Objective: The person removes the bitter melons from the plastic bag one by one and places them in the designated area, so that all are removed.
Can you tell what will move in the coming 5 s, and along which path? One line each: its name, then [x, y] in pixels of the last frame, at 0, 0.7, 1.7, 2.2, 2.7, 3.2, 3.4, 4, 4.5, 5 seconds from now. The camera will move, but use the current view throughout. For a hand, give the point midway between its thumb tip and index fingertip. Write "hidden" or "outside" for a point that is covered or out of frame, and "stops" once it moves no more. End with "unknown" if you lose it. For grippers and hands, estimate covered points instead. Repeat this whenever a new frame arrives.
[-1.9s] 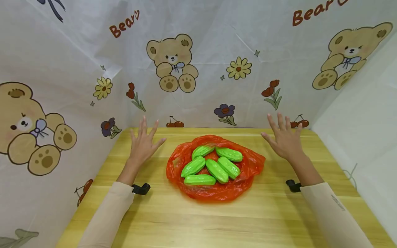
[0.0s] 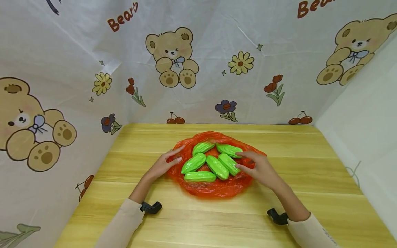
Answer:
green bitter melon: [230, 164] [230, 164] [230, 164] [230, 164] [231, 164] [232, 163] [232, 163] [233, 161] [234, 159] [235, 158]

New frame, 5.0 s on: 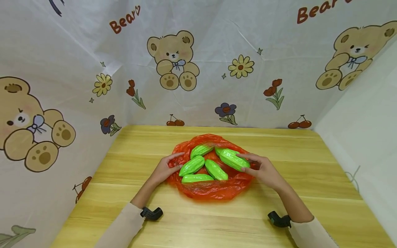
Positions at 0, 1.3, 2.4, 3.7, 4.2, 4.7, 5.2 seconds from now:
green bitter melon: [234, 161] [239, 156] [242, 156] [261, 140] [266, 141] [269, 142] [268, 144]
right hand: [242, 163] [248, 158] [251, 157] [271, 141] [275, 142] stops

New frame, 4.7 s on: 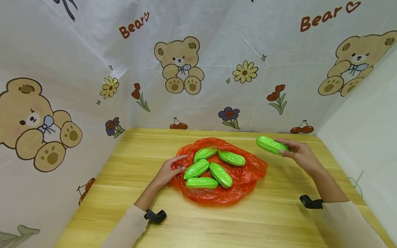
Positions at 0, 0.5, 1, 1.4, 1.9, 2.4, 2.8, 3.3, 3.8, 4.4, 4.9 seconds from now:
right hand: [281, 146] [279, 148] [279, 149] [277, 150] [277, 151] [277, 151] [279, 151] [280, 150] [282, 146] [274, 149] [262, 157]

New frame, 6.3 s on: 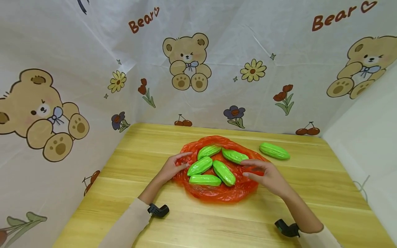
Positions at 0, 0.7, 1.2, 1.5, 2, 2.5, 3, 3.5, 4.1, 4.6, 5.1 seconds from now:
right hand: [246, 170] [235, 172] [231, 173] [230, 173] stops

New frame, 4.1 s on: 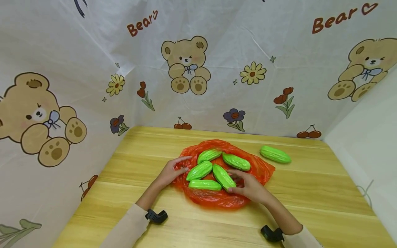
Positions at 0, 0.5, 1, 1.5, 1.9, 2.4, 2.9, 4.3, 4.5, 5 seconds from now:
green bitter melon: [224, 177] [223, 178] [223, 177] [225, 174] [227, 171] [229, 171] [229, 172] [253, 158] [258, 156] [266, 155]
right hand: [229, 182] [228, 181] [229, 180] [231, 177] [235, 174] [239, 173] [241, 172] [267, 158] [272, 156] [280, 155]

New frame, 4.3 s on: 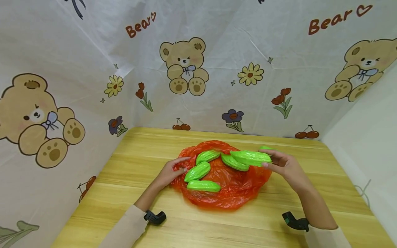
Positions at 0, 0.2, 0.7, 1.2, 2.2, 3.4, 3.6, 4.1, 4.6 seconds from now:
green bitter melon: [251, 158] [256, 156] [264, 155] [265, 157] [284, 160] [293, 166] [293, 167] stops
right hand: [265, 158] [270, 156] [278, 155] [279, 158] [298, 161] [308, 167] [307, 169] stops

